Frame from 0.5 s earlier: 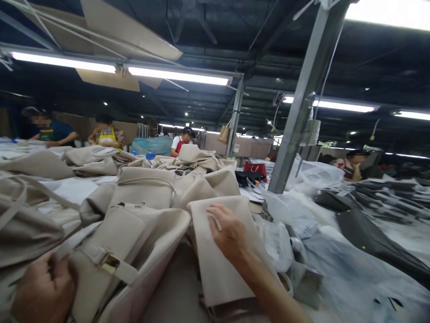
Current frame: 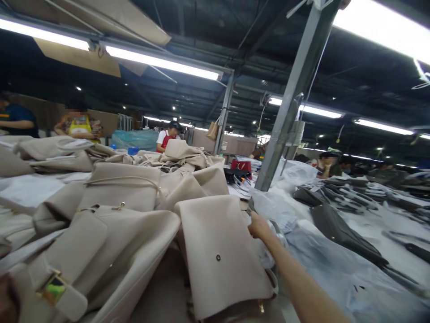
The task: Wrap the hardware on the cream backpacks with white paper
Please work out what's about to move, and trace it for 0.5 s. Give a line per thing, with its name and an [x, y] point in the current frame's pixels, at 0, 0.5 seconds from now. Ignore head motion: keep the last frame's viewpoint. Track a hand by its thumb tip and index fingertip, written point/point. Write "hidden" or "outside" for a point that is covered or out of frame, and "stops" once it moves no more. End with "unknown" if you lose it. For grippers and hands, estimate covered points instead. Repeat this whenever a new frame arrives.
right hand: [242, 221]/[245, 220] outside

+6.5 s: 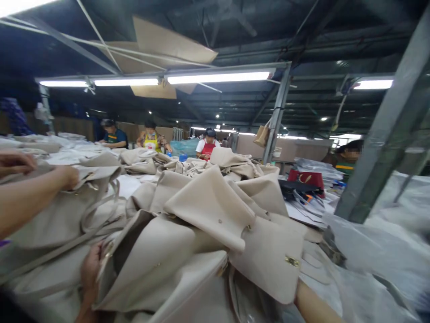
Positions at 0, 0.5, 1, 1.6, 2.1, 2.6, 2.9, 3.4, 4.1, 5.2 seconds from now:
cream backpack with gold zipper: hidden [165, 275] [158, 281] [148, 282] [146, 304] [144, 321] outside outside outside [154, 322]
cream strap tag with gold hardware: hidden hidden [224, 316] [142, 290] [113, 303] [91, 299] [100, 295] [109, 294] [112, 290] [116, 288]

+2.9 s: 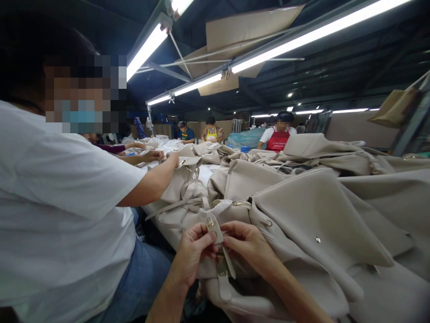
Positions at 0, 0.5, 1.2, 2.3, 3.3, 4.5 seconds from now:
cream strap tag with gold hardware: [215, 231] [218, 233] [220, 232] [221, 232] [220, 228] [228, 238]
left hand: [220, 235]/[215, 236] [231, 245]/[225, 241] [229, 245]/[226, 239] [229, 238]/[227, 236] [216, 246]/[228, 247] [223, 230]/[228, 237]
right hand: [219, 238]/[217, 234] [226, 242]/[222, 223] [232, 243]/[228, 225] [232, 240]/[230, 237] [229, 237]/[231, 238] [232, 245]/[236, 242]

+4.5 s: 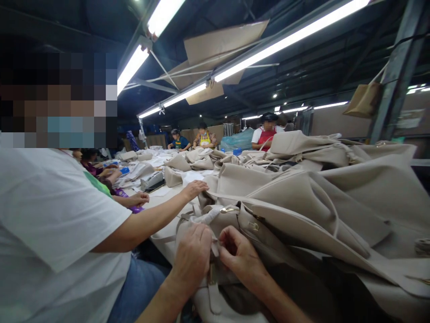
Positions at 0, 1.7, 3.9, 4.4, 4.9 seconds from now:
cream backpack with gold zipper: [239, 269] [246, 236] hidden hidden [283, 272]
cream strap tag with gold hardware: [214, 244] [208, 215] hidden hidden [241, 257]
left hand: [207, 236]/[214, 243] [238, 191]/[231, 186] unknown
right hand: [218, 250]/[221, 246] outside unknown

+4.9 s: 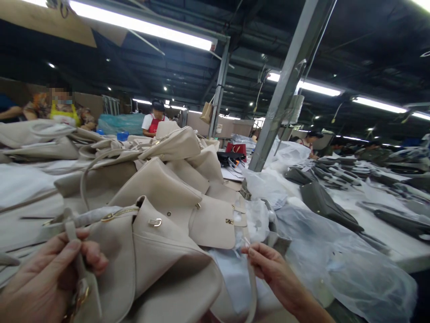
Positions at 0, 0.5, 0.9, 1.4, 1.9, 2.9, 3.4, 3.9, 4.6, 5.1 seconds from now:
cream backpack with gold zipper: [144, 265] [144, 279] [137, 282] [136, 283] [136, 285] hidden hidden hidden hidden hidden
cream strap tag with gold hardware: [85, 292] [85, 294] [84, 294] [84, 294] [85, 294] [65, 317] outside outside outside outside
white wrapping paper sheet: [233, 276] [233, 276] [230, 279] [231, 282] [233, 282] [74, 275] [67, 275] [49, 312] [35, 299] outside
left hand: [93, 246]/[83, 237] [93, 247]/[86, 237] [91, 246]/[86, 237] [88, 246]/[84, 238] [89, 248]/[85, 238] [48, 266]/[55, 277] [14, 284]/[32, 291] [22, 286]/[35, 291] outside/[37, 309] outside/[34, 299]
right hand: [245, 251]/[242, 258] [246, 301]/[228, 279] [236, 268]/[236, 276] [233, 272]/[235, 275] [231, 256]/[233, 262] [97, 260]/[80, 261] [72, 257]/[88, 267] [65, 288]/[65, 300] [11, 322]/[32, 293] outside/[10, 316]

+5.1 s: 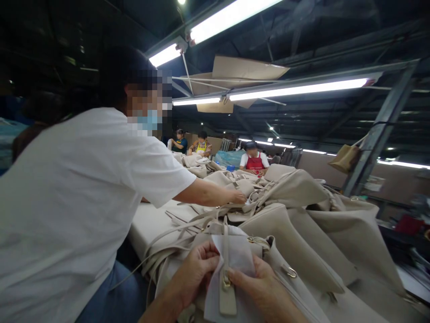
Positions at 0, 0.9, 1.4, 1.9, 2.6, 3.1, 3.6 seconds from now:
cream strap tag with gold hardware: [227, 287] [244, 275] [250, 278] hidden hidden hidden hidden
white wrapping paper sheet: [230, 274] [251, 266] [258, 269] [260, 271] [249, 269] [234, 272] [216, 253]
left hand: [228, 263]/[227, 257] [244, 244]/[240, 244] [249, 244]/[243, 244] [260, 270]/[260, 259] [256, 267]/[253, 259] [239, 254]/[238, 256] [216, 252]/[208, 240]
right hand: [225, 269]/[222, 258] [237, 294]/[262, 263] [256, 293]/[260, 272] [268, 291]/[256, 284] unknown

